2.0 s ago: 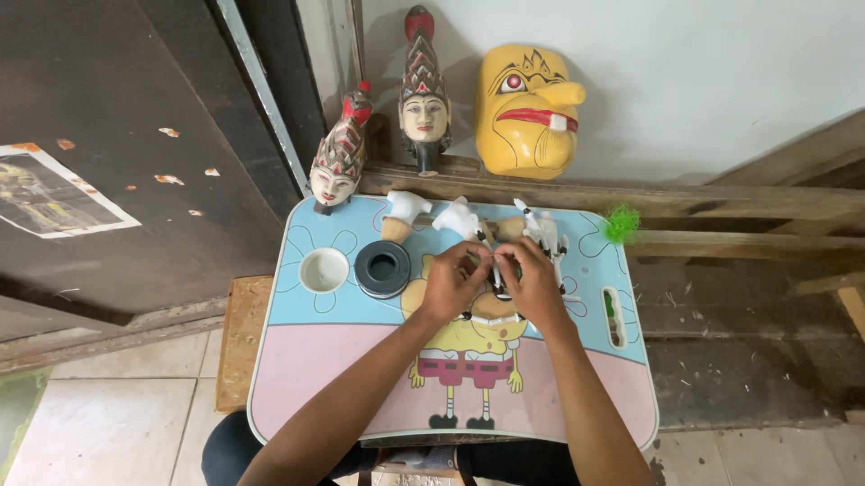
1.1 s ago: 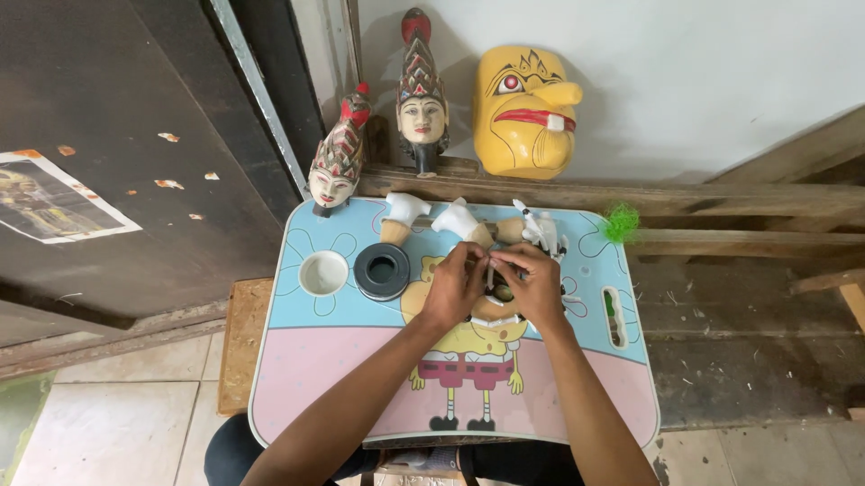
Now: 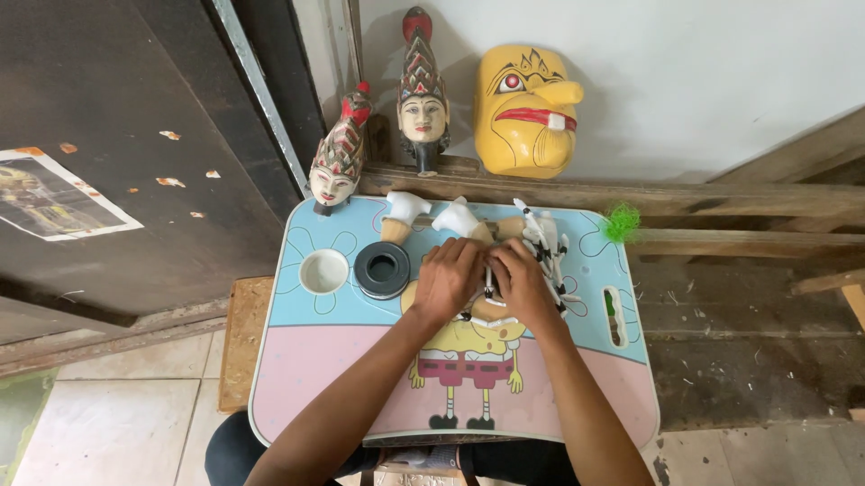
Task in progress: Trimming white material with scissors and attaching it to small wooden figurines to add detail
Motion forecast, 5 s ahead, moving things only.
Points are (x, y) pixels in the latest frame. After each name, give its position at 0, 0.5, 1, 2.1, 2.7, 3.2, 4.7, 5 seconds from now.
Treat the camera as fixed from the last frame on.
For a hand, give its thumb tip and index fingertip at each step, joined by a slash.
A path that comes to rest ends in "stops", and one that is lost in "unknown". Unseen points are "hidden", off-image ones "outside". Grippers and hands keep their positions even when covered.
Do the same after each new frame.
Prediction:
left hand: (479, 253)/(479, 256) (485, 258)/(484, 256) (484, 258)/(480, 253) (481, 256)/(478, 252) (483, 259)/(481, 255) (486, 257)/(478, 248) (473, 249)/(474, 248) (460, 240)/(462, 242)

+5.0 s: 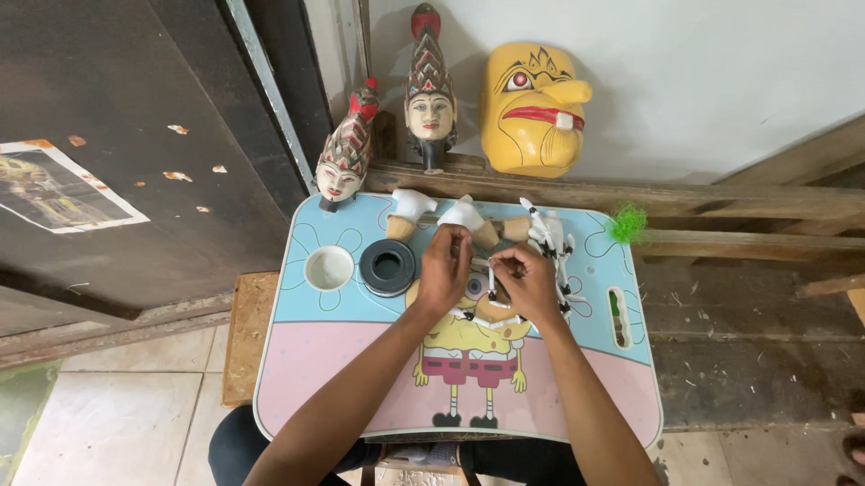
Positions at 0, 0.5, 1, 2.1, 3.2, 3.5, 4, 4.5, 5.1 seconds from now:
black-handled scissors: (503, 282) (503, 282) (503, 282) (503, 282) (503, 282) (503, 282) (503, 282) (507, 276) (524, 267)
white jointed puppet arm: (492, 275) (482, 275) (483, 274) (491, 264) (485, 276) (484, 280) (484, 282) (476, 280) (466, 297)
left hand: (465, 238)/(467, 240) (462, 234)/(467, 238) (456, 235)/(464, 233) (453, 230)/(458, 230) (453, 230)/(459, 230) (484, 245)/(487, 244) (464, 235)/(476, 231) (467, 268)/(473, 258) (458, 279)/(468, 276)
right hand: (492, 263)/(491, 258) (490, 268)/(491, 264) (497, 267)/(500, 264) (500, 270)/(494, 245) (512, 250)/(502, 241) (504, 253)/(500, 247) (516, 293)/(505, 269) (514, 286)/(503, 265) (506, 286)/(513, 246)

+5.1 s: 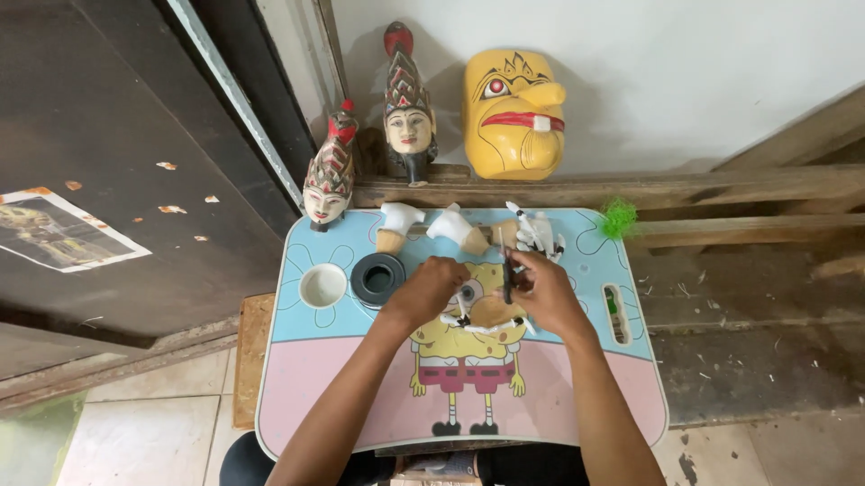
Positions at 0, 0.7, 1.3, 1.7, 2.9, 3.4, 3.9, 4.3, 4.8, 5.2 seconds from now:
white jointed puppet arm: (461, 304) (470, 287) (484, 279) (484, 278) (477, 290) stops
left hand: (452, 286)/(461, 282) (480, 268)/(485, 260) (475, 264)/(479, 260) (475, 264)/(475, 262) (472, 268)/(474, 270) stops
right hand: (497, 290)/(501, 250) (477, 280)/(487, 262) (479, 276)/(489, 259) (480, 282)/(487, 265) (474, 276)/(483, 260) stops

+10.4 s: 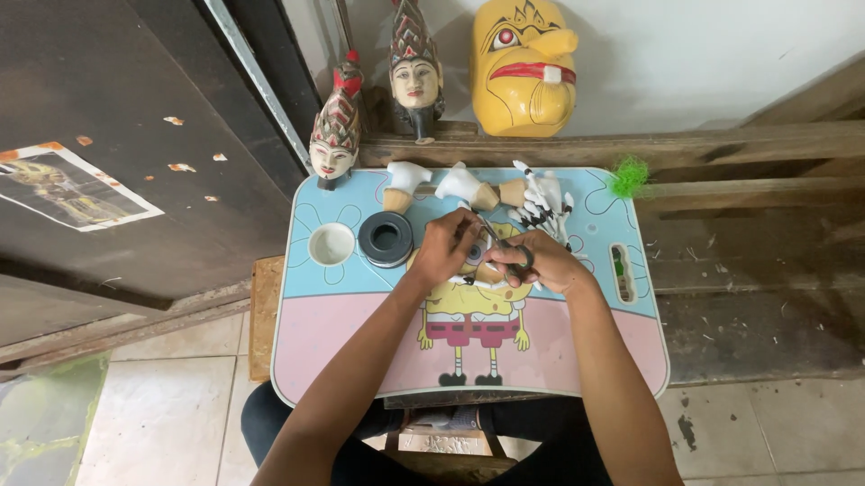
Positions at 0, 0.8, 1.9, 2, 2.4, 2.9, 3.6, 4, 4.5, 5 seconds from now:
black-handled scissors: (507, 252) (502, 250) (499, 243) (498, 243) (496, 242) (527, 219) (511, 227) (511, 235) (515, 223) (529, 221)
left hand: (474, 225)/(479, 229) (477, 229)/(480, 233) (479, 218)/(485, 223) (479, 218)/(483, 224) (483, 220)/(484, 223) (476, 218)/(479, 224) (469, 215)/(473, 224) (460, 208)/(463, 211) (482, 222)/(490, 218) (474, 217)/(479, 211)
right hand: (492, 255)/(494, 263) (486, 255)/(487, 259) (483, 266)/(482, 250) (482, 266)/(481, 253) (482, 261)/(484, 259) (501, 227)/(508, 207) (487, 241)/(493, 227) (489, 253)/(494, 233) (489, 229)/(501, 213) (511, 227)/(521, 214)

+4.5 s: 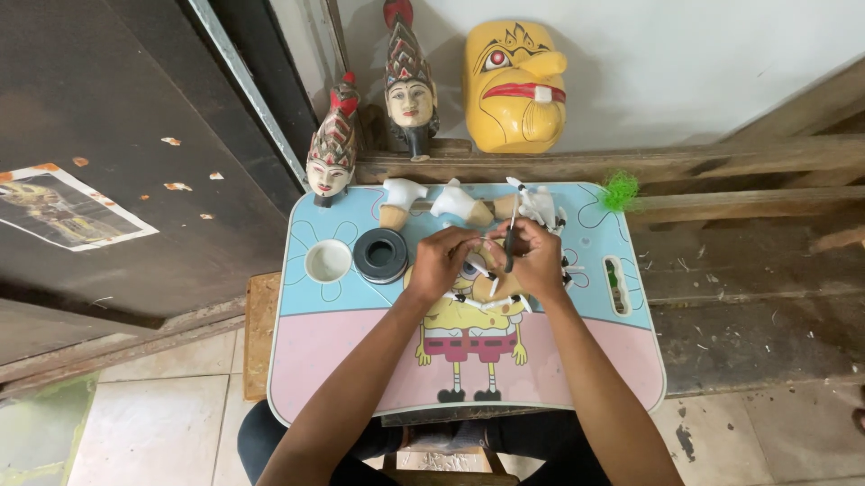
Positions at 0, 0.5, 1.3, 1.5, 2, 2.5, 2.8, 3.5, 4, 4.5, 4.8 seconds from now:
black-handled scissors: (510, 239) (522, 238) (502, 236) (511, 264) (509, 268) stops
left hand: (477, 239)/(484, 235) (468, 234)/(473, 228) (497, 262)/(491, 226) (485, 248)/(480, 228) (494, 254)/(495, 232) (423, 263)/(431, 262) (423, 232)/(438, 221) (437, 265)/(442, 255) (425, 256)/(427, 245) (447, 254)/(453, 250) (454, 257)/(456, 256)
right hand: (484, 246)/(495, 229) (506, 244)/(514, 231) (498, 263)/(504, 231) (510, 280)/(513, 248) (484, 263)/(484, 261) (429, 300)/(430, 298) (440, 294)/(433, 294) (494, 235)/(487, 233) (518, 223)/(515, 217) (528, 218)/(526, 213) (530, 216)/(527, 213)

